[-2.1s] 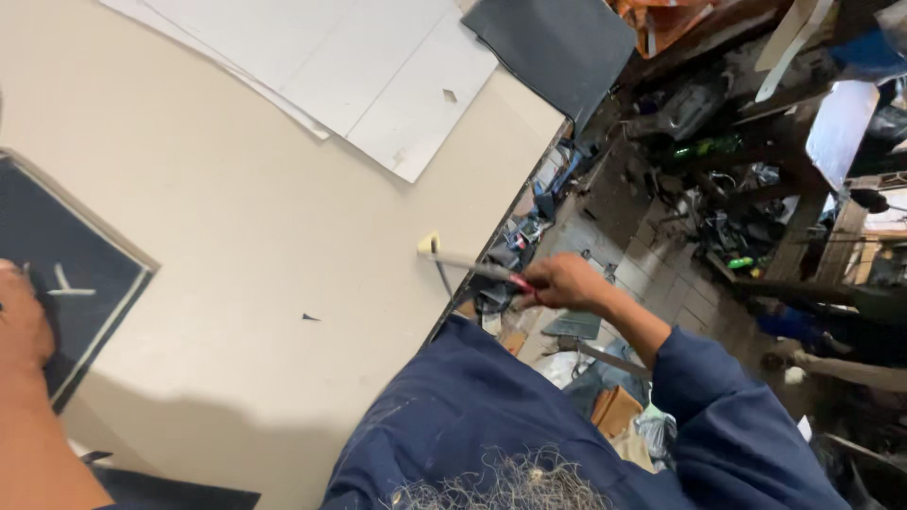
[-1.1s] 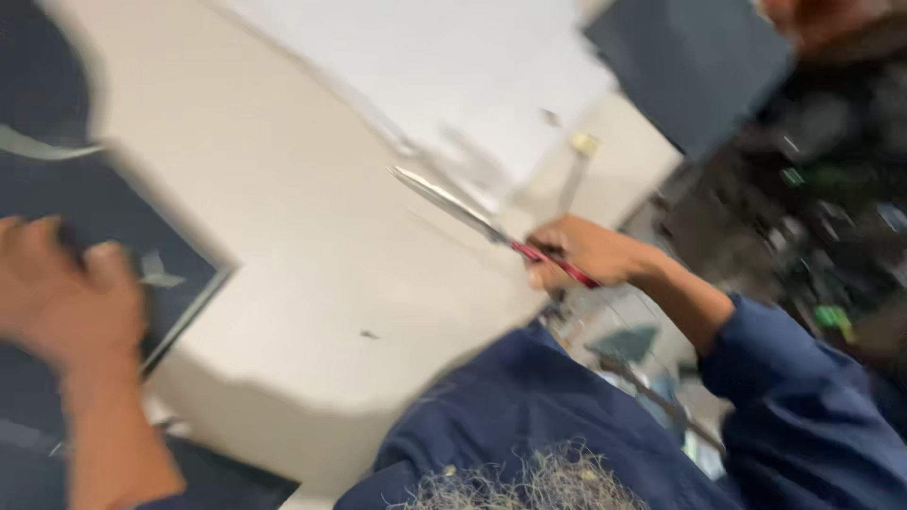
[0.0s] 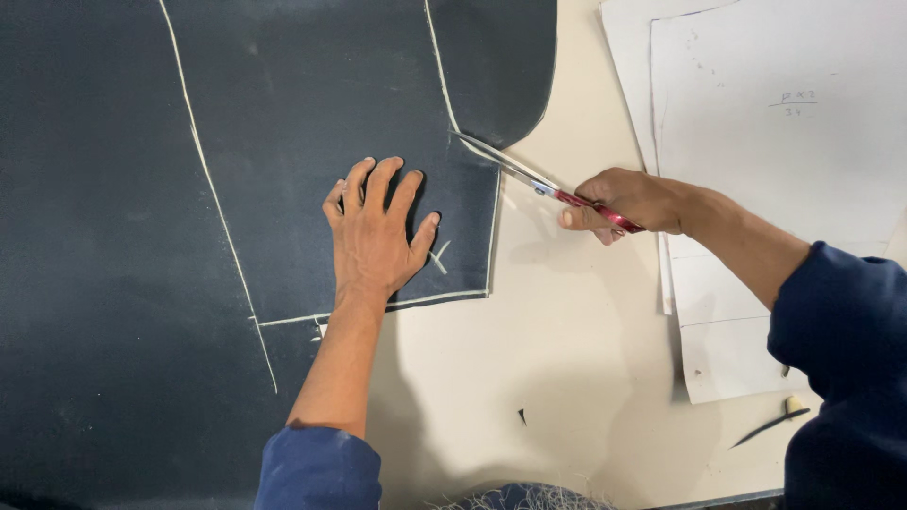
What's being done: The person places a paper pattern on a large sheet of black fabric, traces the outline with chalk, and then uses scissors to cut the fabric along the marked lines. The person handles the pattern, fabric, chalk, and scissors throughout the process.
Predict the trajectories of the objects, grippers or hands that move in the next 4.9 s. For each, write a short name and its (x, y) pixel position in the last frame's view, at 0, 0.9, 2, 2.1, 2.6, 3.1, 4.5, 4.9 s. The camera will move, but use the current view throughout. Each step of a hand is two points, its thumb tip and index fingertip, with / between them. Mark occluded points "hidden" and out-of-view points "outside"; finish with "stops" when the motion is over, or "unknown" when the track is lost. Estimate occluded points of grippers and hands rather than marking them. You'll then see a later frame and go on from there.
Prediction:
red-handled scissors: (546, 188) (485, 185) (454, 122) (449, 108) (436, 80) (427, 49) outside outside
large black fabric sheet: (241, 213) (228, 222) (229, 217) (231, 214) (225, 211) (220, 208) (200, 138) (191, 157)
left hand: (434, 217)/(416, 181) (421, 210)/(396, 168) (421, 206)/(390, 168) (422, 208)/(389, 168) (417, 205)/(385, 165) (415, 204)/(384, 162) (424, 209)/(403, 165) (414, 210)/(394, 166)
right hand: (553, 219)/(605, 229) (473, 203)/(503, 238) (437, 118)/(446, 161) (433, 98)/(445, 153) (407, 67)/(428, 121) (395, 25)/(414, 79) outside/(603, 4) (592, 1)/outside

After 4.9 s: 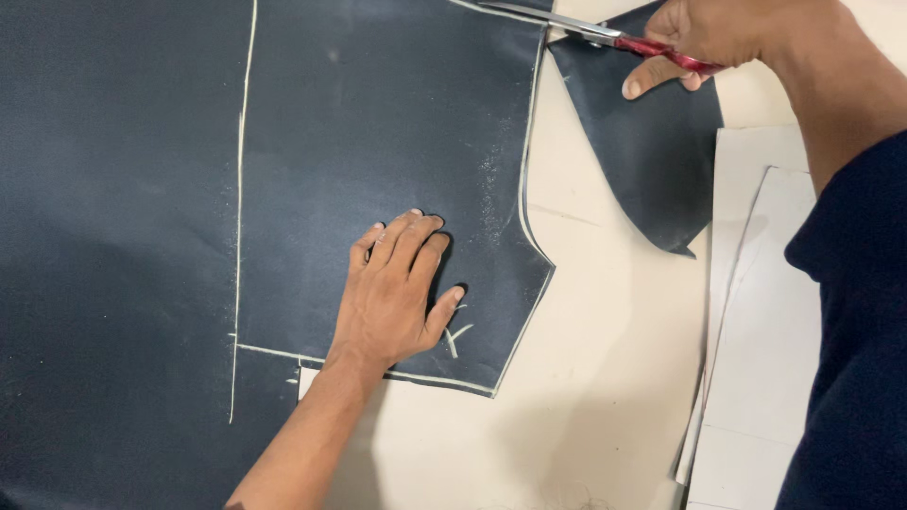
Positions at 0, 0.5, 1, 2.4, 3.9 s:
red-handled scissors: (602, 35) (556, 15) outside (368, 44) (601, 405)
large black fabric sheet: (241, 227) (225, 238) (205, 279) (254, 312) (219, 425)
left hand: (459, 287)/(441, 240) (454, 291)/(434, 242) (438, 290)/(407, 244) (440, 299)/(417, 249) (459, 342)/(439, 275)
right hand: (651, 82)/(692, 78) (564, 60)/(611, 49) (442, 33)/(493, 14) (354, 78)/(388, 40) (646, 455)/(683, 424)

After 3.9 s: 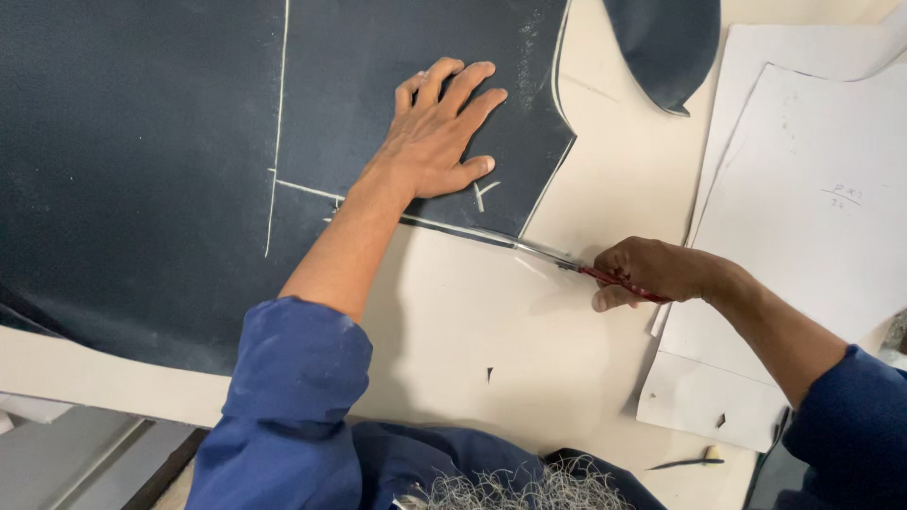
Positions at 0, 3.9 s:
red-handled scissors: (572, 265) (422, 230)
large black fabric sheet: (241, 142) (221, 113)
left hand: (488, 168)/(500, 97) (461, 126)/(520, 73)
right hand: (592, 306)/(623, 299) (421, 288)/(468, 252)

